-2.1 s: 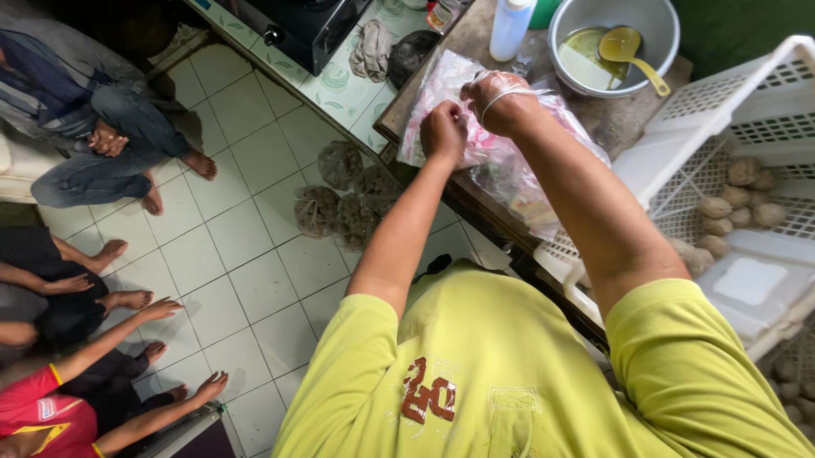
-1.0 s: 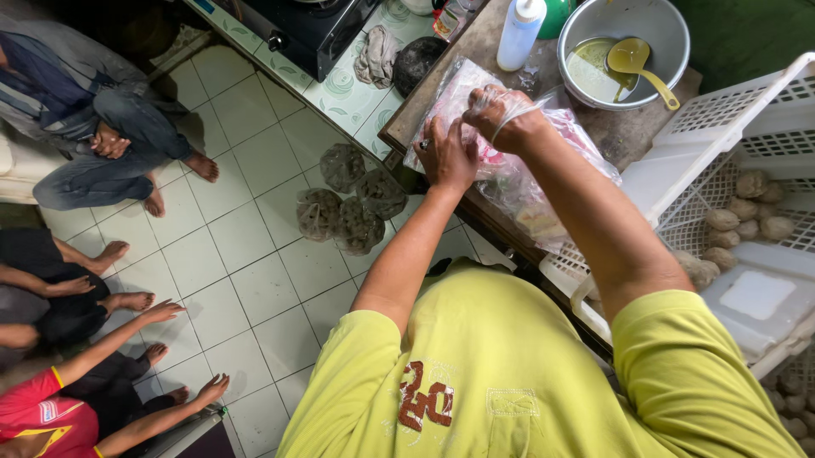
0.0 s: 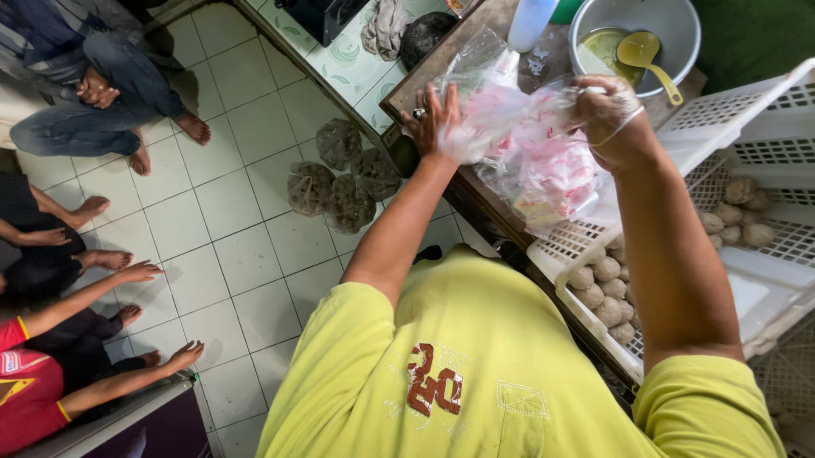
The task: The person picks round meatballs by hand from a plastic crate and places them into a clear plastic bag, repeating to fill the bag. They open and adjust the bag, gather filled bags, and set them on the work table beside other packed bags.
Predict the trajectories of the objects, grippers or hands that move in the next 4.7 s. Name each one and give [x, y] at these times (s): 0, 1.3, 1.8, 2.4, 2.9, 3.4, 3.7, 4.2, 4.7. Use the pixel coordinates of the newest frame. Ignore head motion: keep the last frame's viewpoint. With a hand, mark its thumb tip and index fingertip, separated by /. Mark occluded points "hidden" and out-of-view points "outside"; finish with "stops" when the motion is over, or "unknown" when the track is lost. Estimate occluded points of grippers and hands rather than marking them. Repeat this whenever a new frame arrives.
clear plastic bag with red print: [516, 117] [669, 343] [580, 333] [564, 354] [573, 323] stops
left hand: [472, 110]/[454, 67] [619, 333]/[624, 315] outside outside outside outside outside outside outside
right hand: [576, 90]/[570, 100] [756, 361]/[745, 351] [681, 388]/[671, 367] [651, 369]/[645, 357] [659, 330]/[649, 322] [655, 338]/[643, 330] [654, 338]/[644, 330] [656, 335]/[646, 326] [654, 329]/[646, 322]

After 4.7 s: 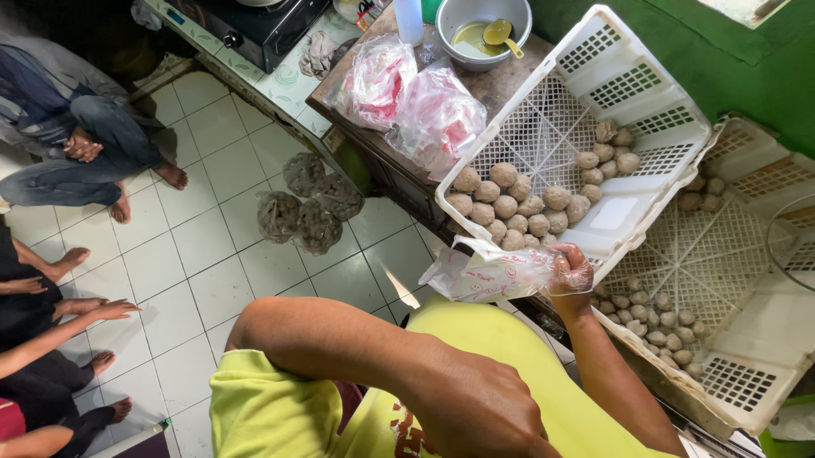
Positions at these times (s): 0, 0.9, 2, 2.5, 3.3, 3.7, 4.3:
clear plastic bag with red print: [490, 272] [495, 271] [502, 271] [462, 276] [457, 270] [447, 267] [394, 304]
left hand: outside/[519, 453] outside outside/[502, 451] [466, 300]/[468, 269] [385, 276]/[384, 267] [451, 274]/[432, 239] [380, 320]/[375, 299]
right hand: [559, 258]/[550, 253] [559, 257]/[551, 251] [569, 255]/[562, 249] [485, 279]/[488, 277] [526, 237]/[522, 237] [457, 283]/[456, 274] [585, 178]/[583, 171]

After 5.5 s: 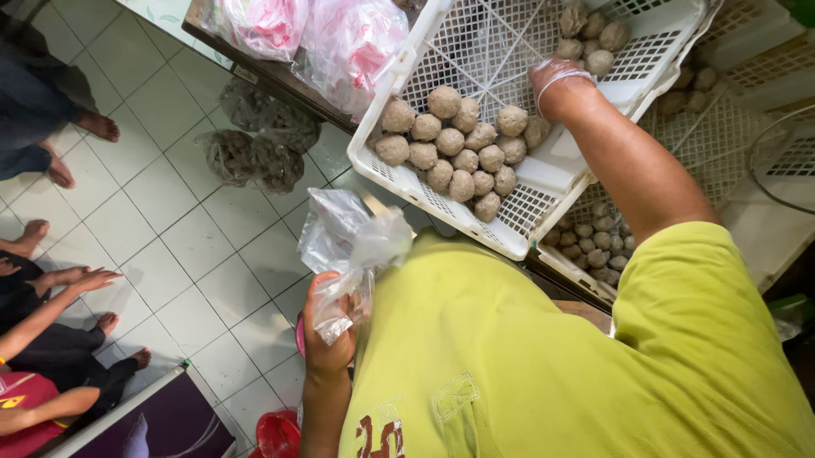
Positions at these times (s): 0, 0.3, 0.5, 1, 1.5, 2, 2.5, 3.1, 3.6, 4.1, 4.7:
clear plastic bag with red print: [350, 248] [354, 253] [356, 256] [354, 251] [353, 258] [362, 254] [345, 250] [314, 250] [333, 254] [473, 208] [211, 104]
round meatball: [443, 102] [443, 102] [443, 102] [443, 102] [443, 102] [443, 102] [453, 80] [431, 95] stops
left hand: [347, 297]/[341, 279] [365, 304]/[363, 287] [391, 319]/[377, 302] [385, 305]/[377, 300] [389, 307]/[380, 302] [392, 306]/[383, 298] [375, 309]/[370, 296] [337, 302]/[336, 293] [322, 321]/[328, 299] [460, 268]/[454, 241] [222, 171]/[218, 156]
right hand: [546, 94]/[539, 85] [564, 22]/outside [598, 17]/[589, 9] [552, 112]/[542, 109] outside [484, 92]/[481, 65] [448, 96]/[444, 63] [426, 141]/[432, 89] [579, 222]/[591, 211] [585, 229]/[599, 218] [602, 216]/[615, 209]

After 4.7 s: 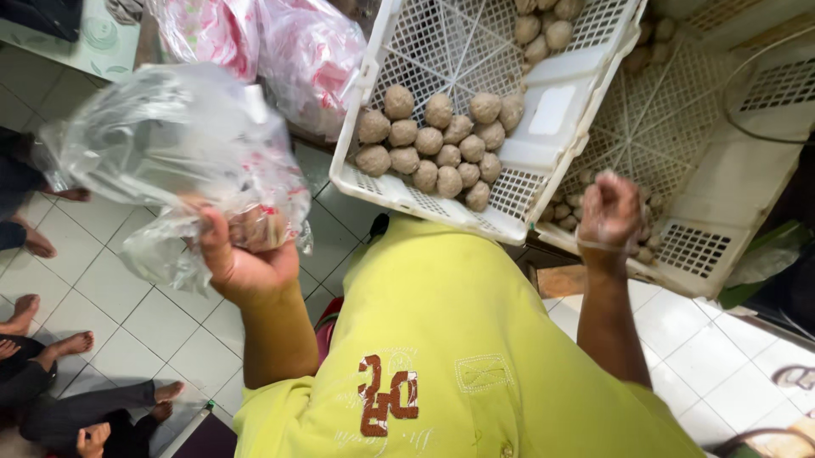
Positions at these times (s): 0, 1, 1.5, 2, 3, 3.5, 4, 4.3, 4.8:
clear plastic bag with red print: [185, 159] [232, 267] [282, 240] [271, 266] [281, 257] [281, 245] [244, 130] [274, 121] [260, 125]
round meatball: [511, 112] [511, 112] [502, 110] [504, 144] [499, 147] stops
left hand: [210, 224]/[203, 209] [236, 298]/[226, 264] [287, 277]/[272, 247] [275, 300]/[268, 288] [282, 290]/[269, 269] [281, 274]/[271, 258] [324, 170]/[300, 159] [361, 150]/[331, 139] [359, 147]/[300, 137]
right hand: [590, 185]/[601, 177] [496, 194]/[489, 153] [514, 118]/[498, 109] [510, 162]/[497, 135] [436, 126]/[385, 96] [524, 146]/[517, 119] [542, 125]/[544, 114] [545, 126]/[545, 118] [522, 129]/[527, 116]

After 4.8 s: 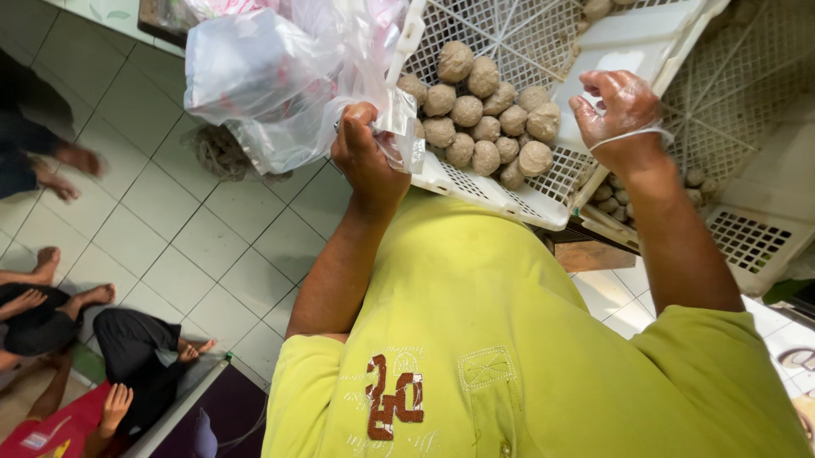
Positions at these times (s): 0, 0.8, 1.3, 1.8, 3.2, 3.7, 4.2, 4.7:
clear plastic bag with red print: [290, 92] [282, 87] [284, 88] [292, 87] [291, 93] [302, 93] [305, 103] [302, 86]
round meatball: hidden hidden [546, 65] [558, 80] [558, 80] [558, 80] [558, 80] hidden
left hand: [397, 118]/[339, 109] [391, 116]/[372, 115] [391, 118]/[358, 104] [390, 118]/[377, 111] [405, 117]/[387, 109] [406, 113]/[392, 101] [405, 114]/[385, 108] [390, 109]/[379, 105]
right hand: [574, 99]/[583, 84] [400, 137]/[392, 130] [550, 91]/[549, 53] [457, 146]/[440, 121] [491, 171]/[477, 158] [479, 158]/[467, 137] [533, 159]/[541, 162] [525, 85]/[526, 82]

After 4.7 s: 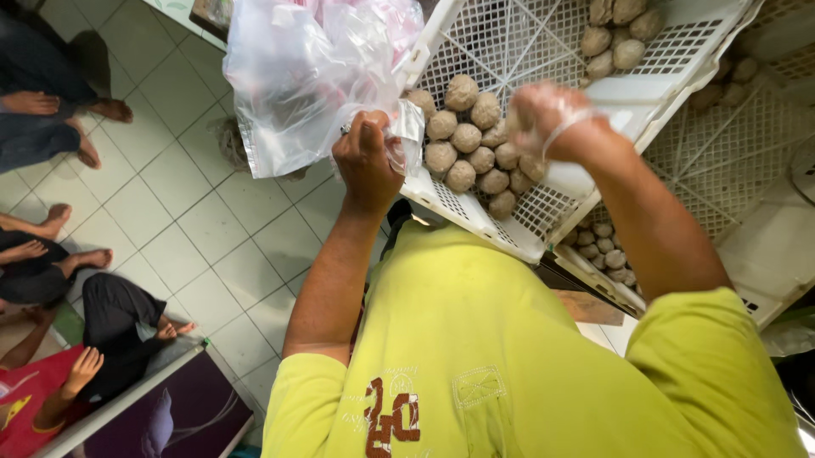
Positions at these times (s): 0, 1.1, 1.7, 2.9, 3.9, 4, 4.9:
clear plastic bag with red print: [318, 92] [316, 76] [328, 72] [543, 149] [474, 179] [475, 183] [509, 159]
left hand: [393, 125]/[383, 120] [405, 130]/[397, 115] [417, 143]/[412, 124] [478, 163]/[468, 114] [405, 173]/[396, 118] [420, 168]/[421, 113] [471, 134]/[464, 115]
right hand: [524, 128]/[526, 125] [284, 241]/[203, 223] [284, 249]/[241, 225] [600, 173]/[630, 145] [543, 216]/[553, 188] [534, 219]/[545, 190] [543, 162]/[594, 122]

